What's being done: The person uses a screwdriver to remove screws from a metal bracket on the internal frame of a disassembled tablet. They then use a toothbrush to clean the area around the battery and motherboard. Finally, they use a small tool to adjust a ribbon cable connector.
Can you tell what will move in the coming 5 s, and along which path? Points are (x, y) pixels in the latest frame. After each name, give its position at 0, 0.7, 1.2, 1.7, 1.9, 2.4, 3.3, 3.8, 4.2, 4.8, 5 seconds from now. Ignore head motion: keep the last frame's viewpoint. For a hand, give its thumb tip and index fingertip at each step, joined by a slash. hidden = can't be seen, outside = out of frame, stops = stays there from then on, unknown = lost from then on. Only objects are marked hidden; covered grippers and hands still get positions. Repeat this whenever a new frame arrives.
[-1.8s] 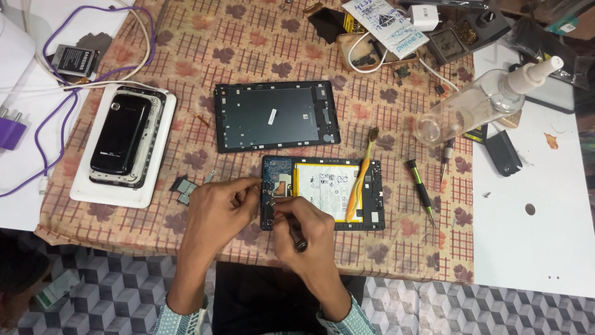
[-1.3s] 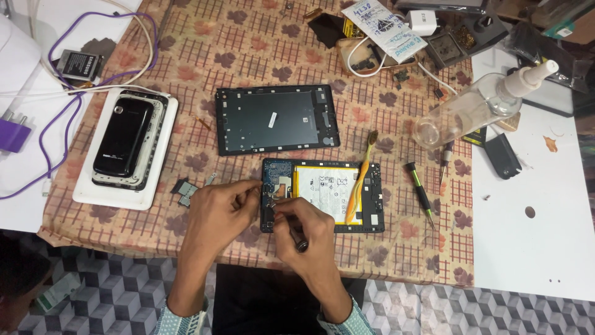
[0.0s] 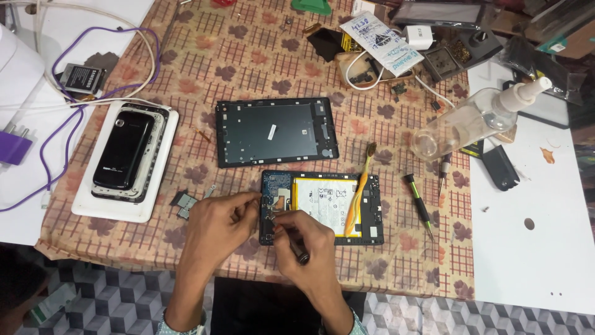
right hand: (283, 229)/(278, 221) (283, 230)/(279, 221) (286, 227)/(276, 217) (277, 220)/(274, 213) (269, 225)/(271, 218) (274, 224)/(273, 218) stops

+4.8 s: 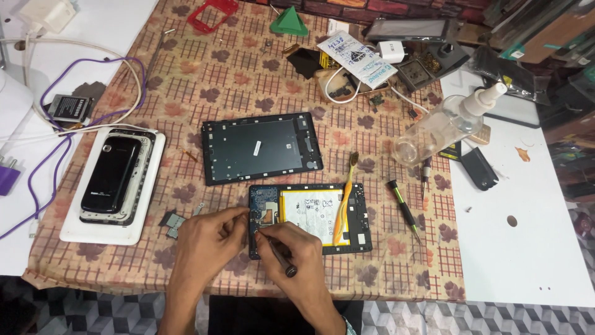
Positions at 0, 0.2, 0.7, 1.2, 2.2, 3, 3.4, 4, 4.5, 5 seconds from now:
silver precision screwdriver with dark cap: (278, 254) (279, 254) (283, 254) (277, 255) (288, 247) (276, 251) (260, 272) stops
right hand: (263, 239)/(261, 231) (263, 238)/(262, 231) (261, 235)/(267, 235) (260, 241)/(263, 233) (273, 237)/(272, 225) (261, 243)/(261, 231) (251, 258)/(251, 243) stops

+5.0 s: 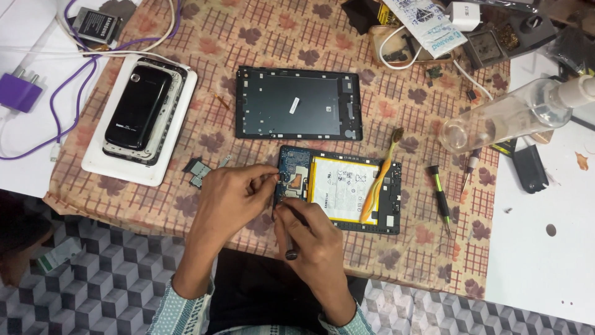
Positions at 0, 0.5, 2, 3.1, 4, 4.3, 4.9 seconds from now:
silver precision screwdriver with dark cap: (288, 235) (294, 237) (301, 244) (289, 229) stops
right hand: (277, 219)/(280, 207) (278, 213)/(282, 209) (282, 219)/(286, 220) (280, 215)/(289, 211) stops

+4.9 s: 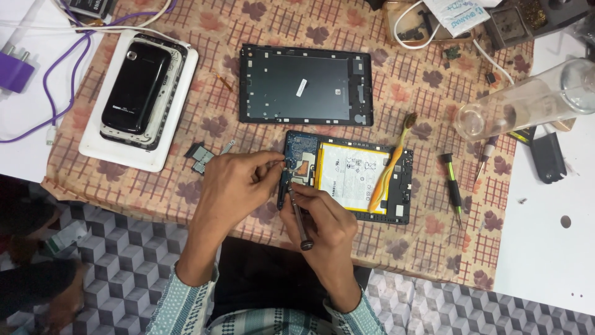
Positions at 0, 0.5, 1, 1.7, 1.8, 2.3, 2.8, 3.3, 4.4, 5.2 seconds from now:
silver precision screwdriver with dark cap: (297, 217) (298, 214) (299, 212) (301, 210) (305, 212) (436, 260) (446, 186) (443, 198) stops
orange and yellow toothbrush: (391, 164) (391, 164) (391, 164) (391, 164) (391, 164) (391, 164) (391, 164) (359, 177) (304, 231) (370, 187)
left hand: (278, 166)/(281, 158) (277, 166)/(281, 158) (271, 170)/(280, 157) (270, 169)/(279, 155) (271, 167)/(279, 153) (283, 176)/(286, 152) (283, 169)/(283, 152) (277, 168)/(285, 156) (280, 171)/(283, 159) (310, 208)/(312, 200)
right hand: (287, 201)/(298, 198) (289, 201)/(298, 197) (289, 199)/(299, 197) (291, 198)/(301, 196) (298, 199)/(305, 197) (433, 229)/(421, 240) (419, 186)/(447, 171) (368, 202)/(369, 191) (323, 272)/(316, 242) (379, 213)/(373, 195)

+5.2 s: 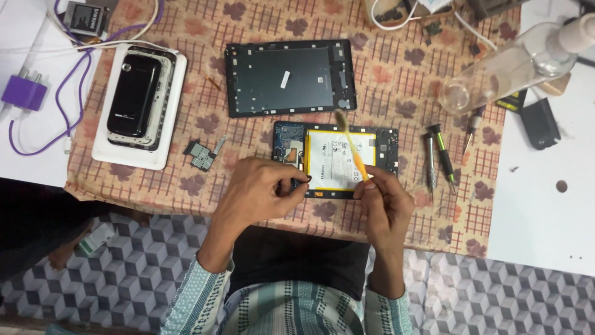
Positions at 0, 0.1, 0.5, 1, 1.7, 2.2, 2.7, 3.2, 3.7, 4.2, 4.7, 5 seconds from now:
orange and yellow toothbrush: (359, 160) (347, 172) (323, 178) (368, 184) (321, 194) (308, 217) (309, 208) (329, 193) (329, 194) (324, 196) (319, 198) (319, 198)
left hand: (302, 186)/(304, 178) (302, 186)/(305, 178) (306, 186)/(301, 177) (309, 187)/(306, 167) (298, 181)/(307, 156) (305, 179)/(301, 155) (311, 174)/(297, 153) (294, 185)/(304, 164) stops
right hand: (369, 185)/(363, 168) (362, 186)/(356, 172) (327, 188)/(336, 172) (351, 188)/(353, 184) (325, 203)/(323, 183) (328, 219)/(313, 199) (330, 213)/(317, 191) (337, 200)/(325, 183) (339, 199)/(326, 181) (333, 201)/(322, 183) (326, 205)/(322, 185) (328, 206)/(322, 185)

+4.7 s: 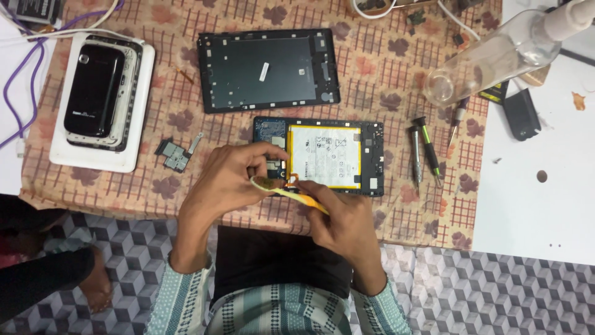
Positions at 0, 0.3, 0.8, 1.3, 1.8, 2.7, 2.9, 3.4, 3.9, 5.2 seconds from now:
left hand: (277, 186)/(286, 162) (278, 188)/(287, 164) (280, 186)/(286, 163) (278, 185)/(287, 163) (279, 186)/(286, 166) (266, 180)/(274, 160) (265, 182)/(274, 160) (271, 187)/(277, 161) (277, 186)/(273, 161) (282, 189)/(279, 161)

